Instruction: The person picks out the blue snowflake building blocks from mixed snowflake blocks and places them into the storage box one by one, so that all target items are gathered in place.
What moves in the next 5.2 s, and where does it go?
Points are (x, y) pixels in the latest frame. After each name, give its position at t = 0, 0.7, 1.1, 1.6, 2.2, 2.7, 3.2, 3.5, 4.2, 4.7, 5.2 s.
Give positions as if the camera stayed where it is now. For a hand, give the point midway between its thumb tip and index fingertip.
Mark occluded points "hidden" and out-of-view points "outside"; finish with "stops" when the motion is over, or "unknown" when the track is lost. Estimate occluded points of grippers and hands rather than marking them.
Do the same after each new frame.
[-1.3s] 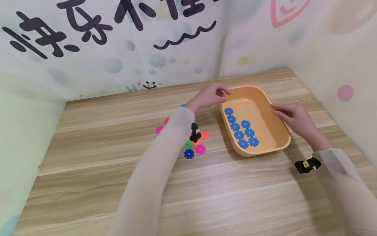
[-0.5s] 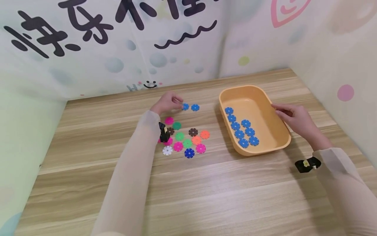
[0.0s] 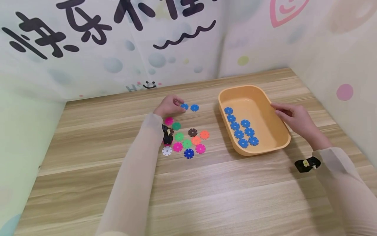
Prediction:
blue snowflake block: (184, 107) (184, 107) (184, 106) (184, 106) (186, 106) (189, 102) (206, 102) (218, 105) (240, 111) (244, 111) (242, 114)
left hand: (184, 107) (185, 107) (184, 107) (184, 106) (186, 105) (188, 102) (206, 100) (218, 102) (239, 108) (244, 108) (242, 110)

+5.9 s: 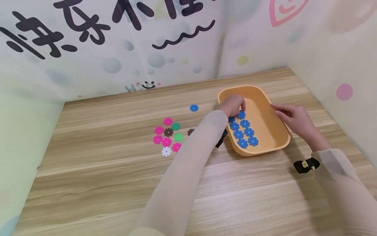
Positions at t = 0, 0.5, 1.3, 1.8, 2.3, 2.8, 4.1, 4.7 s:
left hand: (241, 110) (240, 111) (243, 104) (231, 96) (203, 97) (194, 104) (194, 108) (194, 108)

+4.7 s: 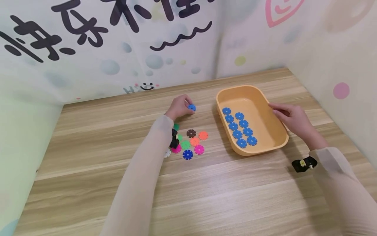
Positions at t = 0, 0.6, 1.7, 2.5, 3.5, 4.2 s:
blue snowflake block: (192, 108) (194, 108) (219, 101) (236, 104) (236, 107) (236, 107)
left hand: (192, 108) (193, 106) (220, 98) (235, 100) stops

